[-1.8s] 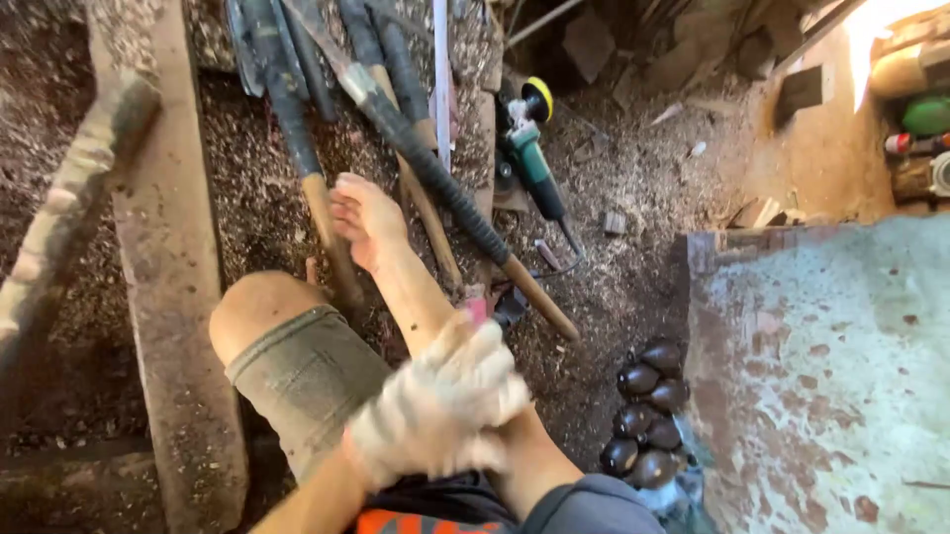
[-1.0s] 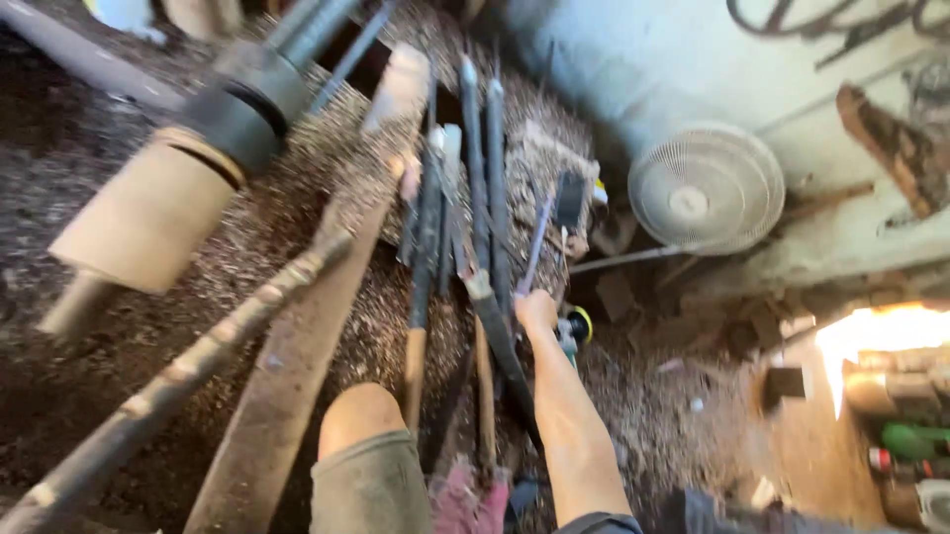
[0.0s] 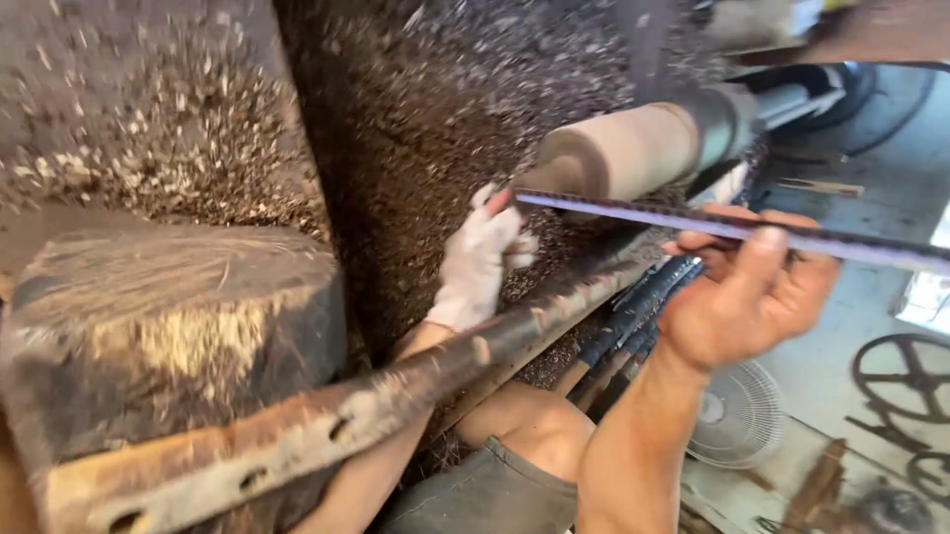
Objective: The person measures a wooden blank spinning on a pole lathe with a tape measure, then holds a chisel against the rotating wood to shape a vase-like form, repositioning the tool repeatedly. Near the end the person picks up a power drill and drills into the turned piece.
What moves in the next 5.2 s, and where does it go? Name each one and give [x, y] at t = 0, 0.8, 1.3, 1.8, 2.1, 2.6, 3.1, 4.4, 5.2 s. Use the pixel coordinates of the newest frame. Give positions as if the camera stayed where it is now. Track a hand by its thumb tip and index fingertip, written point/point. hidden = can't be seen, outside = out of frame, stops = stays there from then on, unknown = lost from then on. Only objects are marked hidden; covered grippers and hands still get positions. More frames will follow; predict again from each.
white measuring tape strip: [750, 230] [660, 177] [655, 175] [721, 188] [411, 227] [474, 220] [470, 213] [460, 229] [581, 268]
long chisel with black-wrapped handle and metal collar: [578, 403] [578, 403] [578, 403] [578, 403] [578, 403] [578, 403] [578, 403] [578, 403] [521, 372]
left hand: [513, 215]/[506, 190] [499, 195]/[488, 171] [505, 195]/[494, 169] [554, 304]/[551, 275] [600, 291]/[615, 250] [516, 227]/[494, 187] [505, 215]/[480, 176] [512, 230]/[488, 193] [640, 307]/[623, 286]
right hand: [773, 232]/[765, 226] [731, 177]/[730, 161] [731, 172]/[728, 152] [703, 185]/[700, 181] [549, 274]/[558, 253] [616, 213]/[621, 200] [619, 186]/[620, 177] [636, 224]/[642, 211] [491, 429]/[499, 425]

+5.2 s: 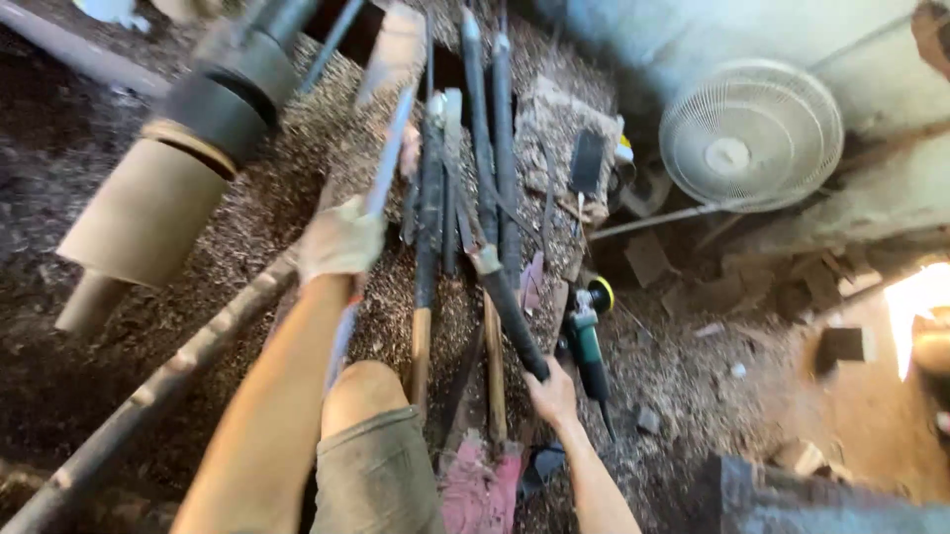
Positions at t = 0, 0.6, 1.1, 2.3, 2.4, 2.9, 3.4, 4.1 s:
white measuring tape strip: [373, 215] [398, 158] stops
long chisel with black-wrapped handle and metal collar: [503, 300] [529, 342] [445, 516] [356, 467] [360, 469] [361, 472] [370, 473] [378, 474]
left hand: [371, 215]/[366, 206] [515, 299]/[524, 287] [280, 454]/[239, 423] [231, 345]/[237, 311] [235, 346]/[239, 311] [237, 349]/[241, 317] [236, 344]/[243, 314] [246, 337]/[238, 312]
right hand: [524, 370]/[538, 354] [552, 453]/[575, 413] outside/[449, 476] outside/[416, 454] outside/[426, 463] outside/[419, 460] outside/[433, 480] [452, 529]/[451, 479]

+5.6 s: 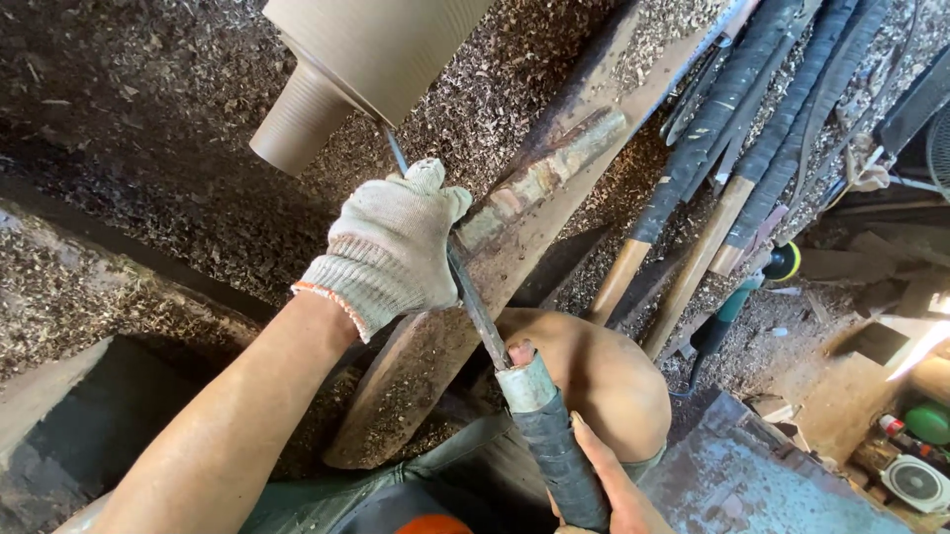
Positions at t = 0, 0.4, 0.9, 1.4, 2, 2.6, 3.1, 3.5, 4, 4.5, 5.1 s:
long chisel with black-wrapped handle and metal collar: [546, 430] [537, 428] [540, 424] [539, 419] [538, 410] [538, 408] [539, 406] [541, 405] [540, 411] [560, 403] [552, 404]
left hand: [439, 277]/[453, 217] [437, 277]/[444, 216] [436, 292]/[449, 216] [439, 283]/[447, 213] [423, 286]/[438, 201] [443, 298]/[443, 208] [445, 293]/[447, 202] [442, 299]/[439, 201] [440, 302]/[445, 196] [452, 307]/[440, 205] [448, 303]/[440, 214]
right hand: [555, 530]/[573, 428] [552, 501]/[565, 422] [568, 485]/[570, 417] [563, 482]/[567, 412] [563, 468]/[569, 399] [567, 457]/[568, 394] [554, 494]/[570, 397] [558, 500]/[572, 395] [561, 508]/[573, 400] [589, 496]/[593, 390] [578, 504]/[586, 391]

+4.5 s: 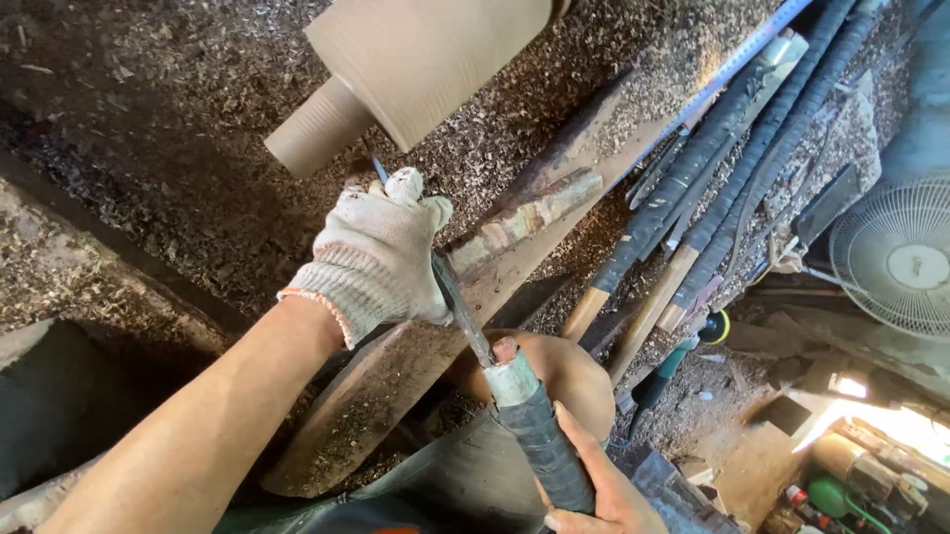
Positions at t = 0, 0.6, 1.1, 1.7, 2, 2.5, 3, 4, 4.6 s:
long chisel with black-wrapped handle and metal collar: [530, 420] [522, 420] [522, 420] [550, 405] [575, 387] [586, 382] [550, 416] [499, 400] [514, 393]
left hand: [436, 314]/[433, 219] [434, 310]/[433, 227] [434, 312]/[429, 228] [444, 315]/[432, 226] [451, 307]/[433, 235] [449, 296]/[432, 206] [311, 139]/[246, 58] [422, 247]/[418, 219] [416, 258]/[410, 230]
right hand: [550, 519]/[557, 414] [539, 527]/[551, 415] [538, 525]/[551, 417] [583, 501]/[582, 396] [615, 471]/[602, 371] [633, 461]/[604, 362] [580, 491]/[580, 411] [503, 525]/[527, 401] [535, 514]/[541, 393]

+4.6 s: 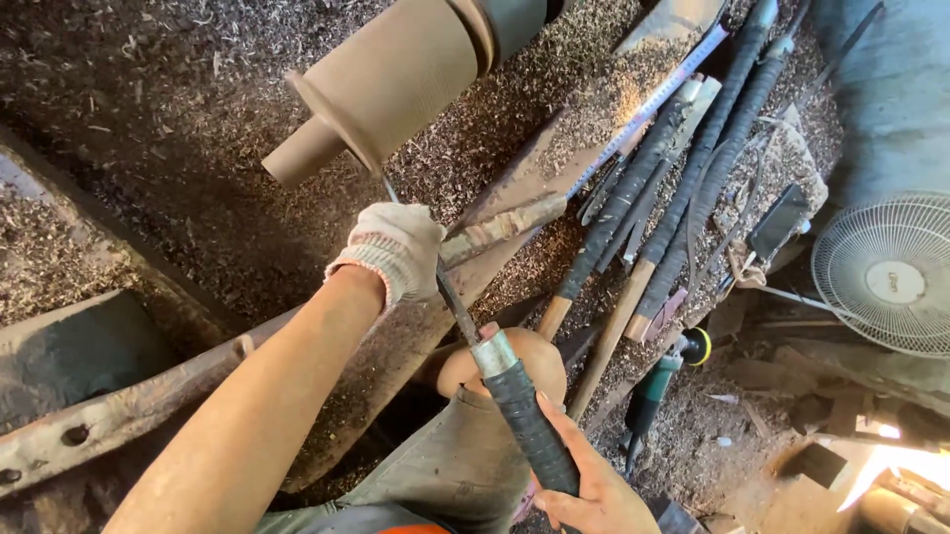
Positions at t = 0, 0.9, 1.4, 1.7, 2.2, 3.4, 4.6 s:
left hand: [420, 279]/[415, 257] [430, 284]/[421, 255] [433, 290]/[421, 253] [424, 291]/[413, 261] [427, 294]/[410, 265] [422, 293]/[405, 261] [434, 306]/[417, 259]
right hand: [538, 505]/[539, 397] [512, 511]/[527, 409] [511, 510]/[524, 407] [529, 505]/[535, 404] [556, 482]/[550, 391] [518, 503]/[523, 403] [542, 502]/[538, 399]

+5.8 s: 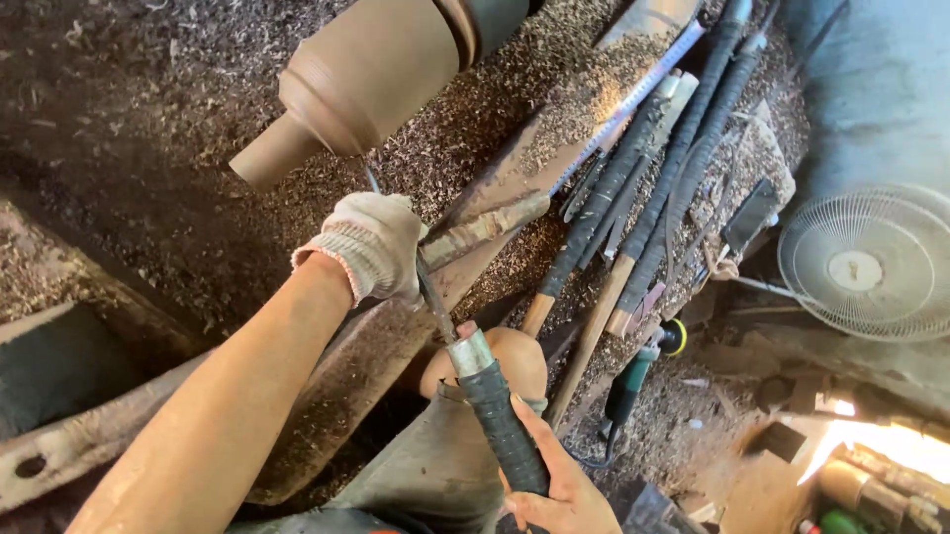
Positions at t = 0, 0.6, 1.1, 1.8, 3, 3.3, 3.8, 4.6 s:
long chisel with black-wrapped handle and metal collar: [487, 392] [514, 381] [499, 387] [470, 402] [510, 376] [514, 372] [517, 371] [510, 383]
left hand: [408, 290]/[393, 254] [423, 309]/[398, 265] [417, 309]/[399, 259] [411, 285]/[416, 243] [429, 306]/[405, 254] [429, 307]/[399, 256] [430, 295]/[425, 228] [429, 299]/[408, 256]
right hand: [507, 506]/[512, 401] [550, 477]/[539, 384] [531, 496]/[529, 394] [468, 519]/[495, 414] [545, 478]/[537, 382] [553, 470]/[540, 374] [548, 476]/[541, 374] [533, 487]/[536, 389]

